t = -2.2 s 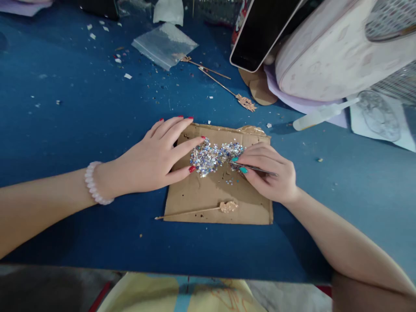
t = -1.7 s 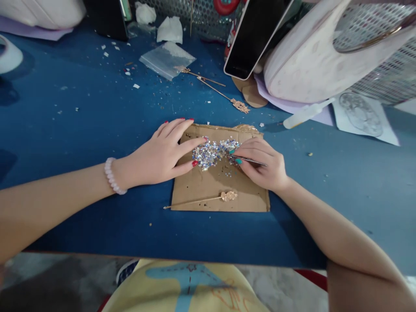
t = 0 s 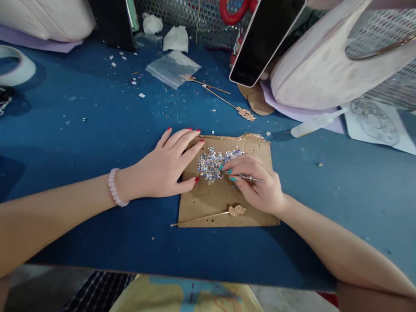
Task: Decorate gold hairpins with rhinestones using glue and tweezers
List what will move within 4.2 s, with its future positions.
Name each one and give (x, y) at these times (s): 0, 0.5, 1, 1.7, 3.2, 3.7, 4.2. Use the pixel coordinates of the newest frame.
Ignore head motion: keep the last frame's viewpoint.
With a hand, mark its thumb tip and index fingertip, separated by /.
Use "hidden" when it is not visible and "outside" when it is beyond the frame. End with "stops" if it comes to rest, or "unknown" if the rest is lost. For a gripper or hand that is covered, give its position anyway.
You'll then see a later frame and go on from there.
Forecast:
metal tweezers: (244, 177) (243, 173) (242, 177) (242, 175) (241, 177) (254, 181) (275, 199)
right hand: (234, 174)/(228, 177) (236, 169)/(230, 173) (233, 174)/(227, 178) (235, 172)/(228, 177) (233, 170)/(226, 177) (242, 176)/(237, 183) (263, 194)/(260, 199)

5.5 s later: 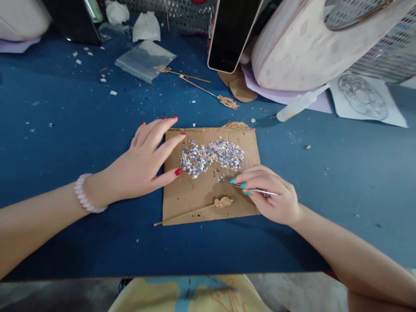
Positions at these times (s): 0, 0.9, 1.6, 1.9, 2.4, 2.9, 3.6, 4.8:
metal tweezers: (257, 191) (260, 189) (263, 173) (262, 169) (257, 165) (258, 166) (261, 167) (258, 179)
left hand: (176, 165)/(187, 135) (182, 216)/(200, 213) (181, 218)/(200, 210) (181, 219)/(199, 211) (181, 218)/(200, 209) (182, 218)/(201, 209) (181, 220)/(201, 211) (185, 220)/(200, 209)
right hand: (246, 185)/(242, 191) (245, 188)/(245, 187) (251, 175)/(251, 173) (253, 170)/(251, 168) (247, 164)/(245, 165) (248, 165)/(244, 167) (250, 165)/(246, 168) (246, 179)/(246, 179)

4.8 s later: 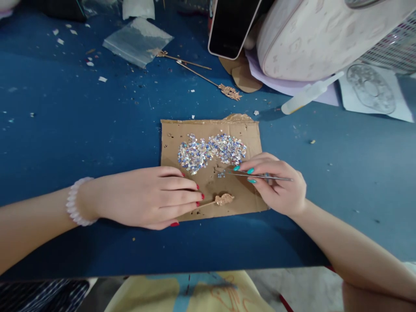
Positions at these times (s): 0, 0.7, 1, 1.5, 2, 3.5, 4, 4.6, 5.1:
left hand: (183, 218)/(199, 206) (179, 219)/(191, 209) (179, 218)/(190, 207) (175, 217)/(184, 207) (176, 208)/(182, 204) (172, 190)/(174, 190) (146, 123)/(150, 118) (162, 134)/(169, 122) (162, 136)/(172, 126)

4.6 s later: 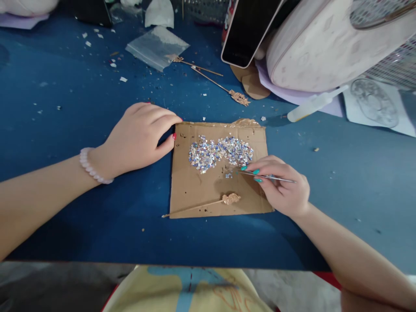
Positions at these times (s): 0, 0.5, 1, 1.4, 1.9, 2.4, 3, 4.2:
metal tweezers: (266, 176) (268, 173) (269, 164) (272, 158) (272, 161) (270, 174) (276, 167) (276, 171)
left hand: (174, 133)/(181, 122) (174, 135)/(183, 126) (176, 138)/(184, 127) stops
right hand: (255, 175)/(255, 176) (257, 172)/(254, 173) (258, 164)/(257, 162) (263, 158)/(261, 156) (261, 160)/(260, 158) (260, 171)/(257, 174) (262, 167)/(261, 167) (263, 169)/(262, 170)

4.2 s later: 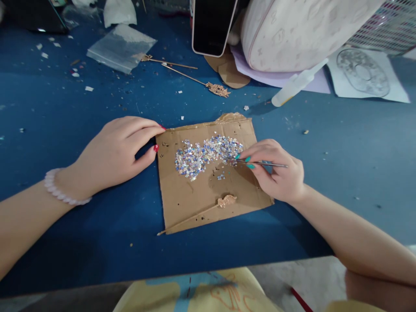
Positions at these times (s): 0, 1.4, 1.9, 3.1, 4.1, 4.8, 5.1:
metal tweezers: (262, 163) (264, 164) (259, 184) (257, 174) (252, 169) stops
right hand: (250, 162)/(247, 164) (251, 161)/(246, 166) (245, 180)/(241, 185) (244, 176)/(241, 179) (244, 167)/(239, 171) (248, 166)/(246, 168) (245, 166)/(242, 169)

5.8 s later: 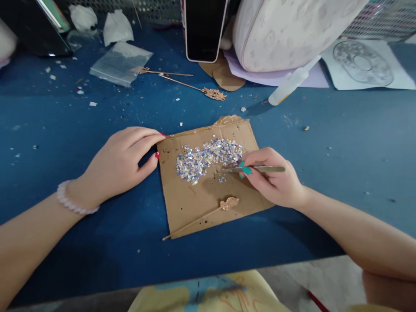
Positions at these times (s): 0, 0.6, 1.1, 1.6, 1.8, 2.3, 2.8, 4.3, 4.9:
metal tweezers: (255, 169) (254, 171) (256, 170) (256, 172) (257, 174) (257, 178) (259, 176) stops
right hand: (247, 168)/(244, 171) (246, 169)/(242, 173) (247, 168)/(244, 171) (248, 170)/(243, 174) (247, 173)/(243, 176) (245, 176)/(240, 178) (247, 174)/(243, 176) (250, 170)/(243, 175) (254, 171)/(246, 175)

